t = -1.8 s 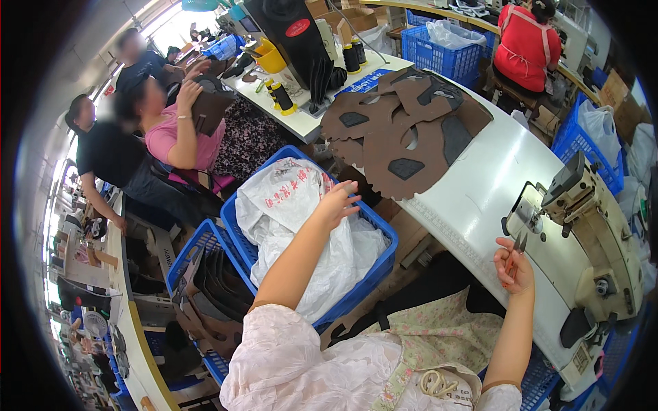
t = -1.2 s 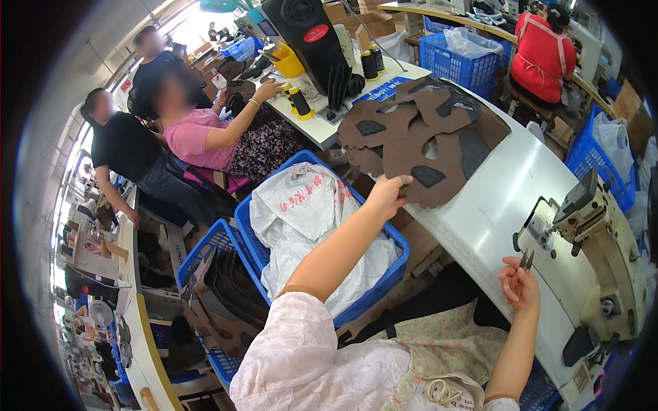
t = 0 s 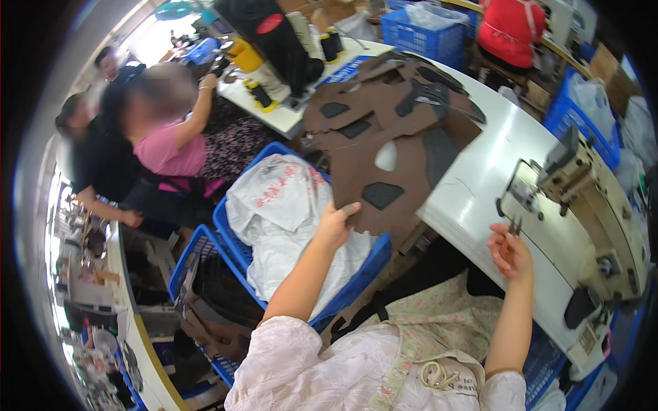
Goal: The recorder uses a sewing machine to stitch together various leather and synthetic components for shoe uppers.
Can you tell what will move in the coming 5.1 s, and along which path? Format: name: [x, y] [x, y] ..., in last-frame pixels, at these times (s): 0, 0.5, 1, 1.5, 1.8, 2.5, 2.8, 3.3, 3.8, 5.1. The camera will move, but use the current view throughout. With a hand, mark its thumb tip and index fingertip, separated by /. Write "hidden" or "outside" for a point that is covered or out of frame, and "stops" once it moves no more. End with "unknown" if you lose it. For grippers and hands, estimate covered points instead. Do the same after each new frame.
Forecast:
orange-handled thread snips: [511, 236] [510, 234] [449, 215] [438, 209] [488, 208] hidden hidden hidden [588, 340] hidden
brown shoe upper with black patches: [403, 159] [403, 163] [405, 150] [407, 152] [407, 153] [414, 156] [415, 158] [416, 154] [417, 155] [440, 160]
left hand: [358, 206]/[356, 190] [348, 210]/[356, 201] [329, 192]/[337, 180] [327, 194]/[335, 183] [327, 196]/[334, 185] [330, 194]/[338, 189] [329, 196]/[338, 189] [327, 193]/[334, 185] [333, 188]/[342, 184] [367, 210]/[374, 200]
right hand: [510, 232]/[493, 227] [503, 227]/[489, 222] [449, 227]/[437, 216] [425, 217]/[420, 217] [490, 214]/[489, 204] [498, 268]/[502, 250] [458, 280]/[457, 266] [482, 277]/[479, 266] [586, 334]/[590, 336] [616, 297]/[616, 301]

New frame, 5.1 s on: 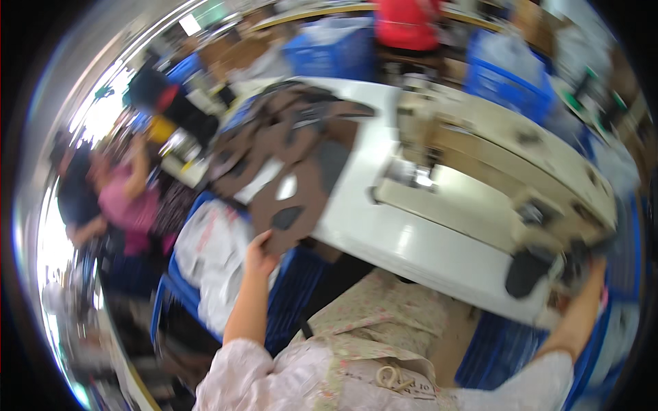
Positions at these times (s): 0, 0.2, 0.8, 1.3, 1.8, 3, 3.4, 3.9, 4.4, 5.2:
brown shoe upper with black patches: [305, 173] [306, 175] [306, 173] [306, 173] [306, 175] [319, 194] [317, 222] [364, 312] [379, 316] [386, 311]
left hand: [266, 235]/[273, 225] [268, 235]/[275, 227] [269, 236]/[276, 226] [270, 235]/[276, 226] [266, 234]/[274, 225] [287, 265]/[302, 253] [270, 260]/[300, 253] [283, 221]/[295, 229] [380, 187]/[392, 177] [411, 164]/[415, 154]
right hand: [594, 238]/[597, 241] [598, 227]/[600, 232] [602, 220]/[600, 224] [608, 224]/[605, 226] [623, 244]/[620, 243] [340, 201]/[356, 194] [338, 247]/[339, 221] [428, 342]/[417, 323] [434, 355]/[426, 335] [444, 341]/[434, 320]

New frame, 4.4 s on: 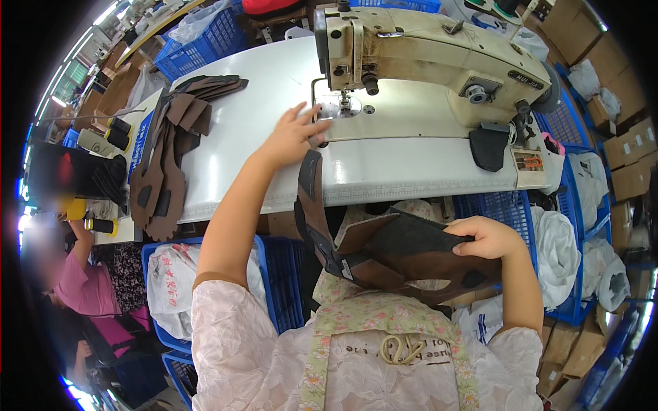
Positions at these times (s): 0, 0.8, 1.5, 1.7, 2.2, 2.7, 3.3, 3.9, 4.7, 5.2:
brown shoe upper with black patches: [386, 250] [389, 242] [385, 241] [387, 241] [385, 245] [387, 243] [389, 244] [388, 245] [387, 245] [384, 231]
left hand: [314, 134]/[321, 120] [332, 101]/[331, 91] [336, 91]/[334, 78] [317, 97]/[316, 89] [338, 119]/[351, 103] [324, 131]/[330, 126] [343, 123]/[335, 122] [331, 127]/[328, 129] [302, 102]/[299, 100] [324, 192]/[322, 159]
right hand: [458, 253]/[439, 241] [456, 237]/[436, 224] [457, 240]/[437, 226] [458, 240]/[437, 227] [457, 245]/[437, 233] [455, 243]/[438, 232] [456, 245]/[439, 234] [453, 245]/[436, 233] [452, 245]/[436, 232] [454, 230]/[439, 219]

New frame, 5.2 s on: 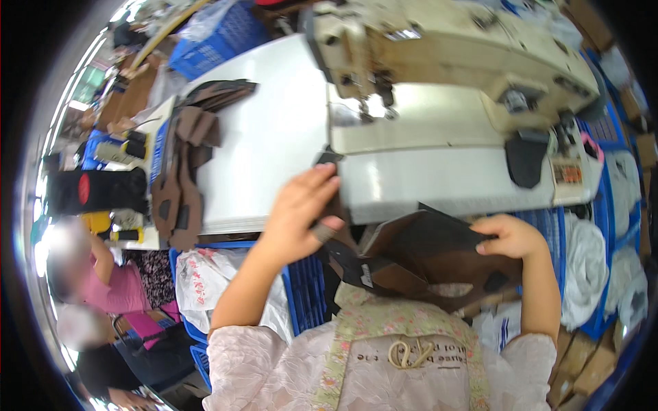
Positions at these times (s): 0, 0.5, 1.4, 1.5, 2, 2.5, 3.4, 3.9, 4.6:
brown shoe upper with black patches: [403, 257] [406, 233] [386, 217] [387, 218] [383, 220] [382, 219] [376, 205] stops
left hand: [339, 216]/[335, 181] [364, 176]/[350, 150] [364, 168]/[359, 141] [358, 165]/[360, 142] [357, 164]/[363, 141] [357, 167]/[363, 143] [354, 151]/[361, 127] stops
right hand: [480, 253]/[466, 239] [476, 230]/[465, 211] [386, 177]/[388, 159] [387, 176]/[388, 156] [387, 179]/[388, 154] [387, 183]/[387, 160] [384, 163]/[382, 141] stops

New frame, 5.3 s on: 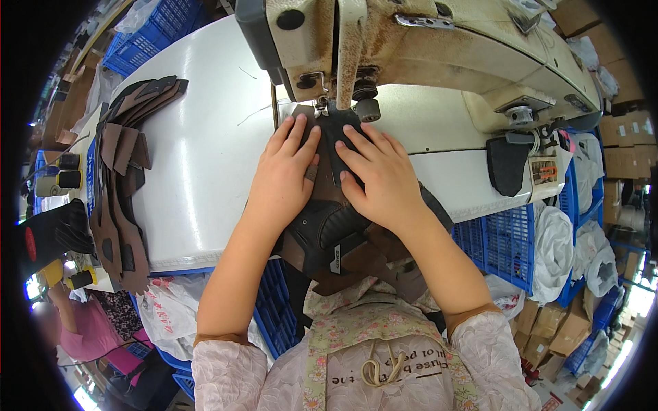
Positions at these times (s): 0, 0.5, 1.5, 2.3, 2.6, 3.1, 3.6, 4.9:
brown shoe upper with black patches: [339, 221] [342, 221] [341, 212] [341, 195] [339, 188] [339, 184] [339, 174] [340, 156]
left hand: [310, 159]/[317, 129] [309, 165]/[305, 131] [316, 169]/[309, 134] [315, 150]/[307, 117] [311, 141]/[306, 110] unknown
right hand: [347, 175]/[344, 146] [349, 182]/[346, 170] [346, 183]/[345, 159] [342, 171]/[340, 148] [341, 161]/[342, 144] [347, 157]/[345, 142] [346, 148]/[344, 131] [348, 123]/[340, 107]

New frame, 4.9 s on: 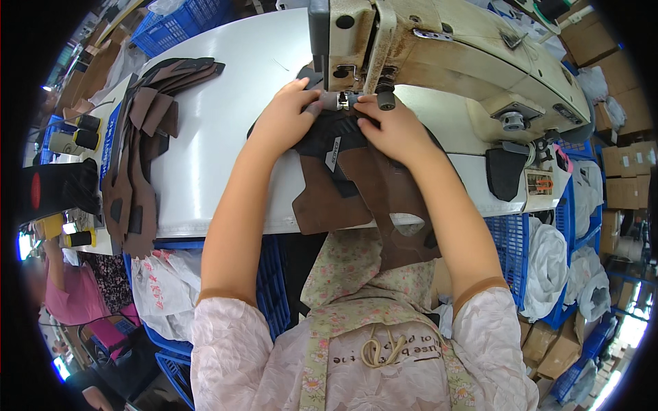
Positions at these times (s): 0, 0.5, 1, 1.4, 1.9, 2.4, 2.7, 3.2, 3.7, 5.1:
brown shoe upper with black patches: [355, 149] [339, 161] [320, 161] [306, 157] [305, 149] [294, 147] [295, 146] stops
left hand: [323, 100]/[312, 95] [280, 128]/[263, 136] [270, 97]/[257, 85] [372, 169]/[356, 124] [360, 161]/[359, 138] [341, 166]/[354, 150] [346, 166]/[355, 149] [357, 158]/[356, 145] [358, 147]/[356, 143] [299, 252]/[296, 202]
right hand: [364, 121]/[359, 106] [368, 135]/[364, 116] [354, 138]/[352, 121] [370, 120]/[353, 115] [362, 119]/[350, 116] [364, 122]/[351, 117] [364, 122]/[352, 116] [366, 119]/[355, 109] [363, 108]/[354, 97] [370, 112]/[360, 99]

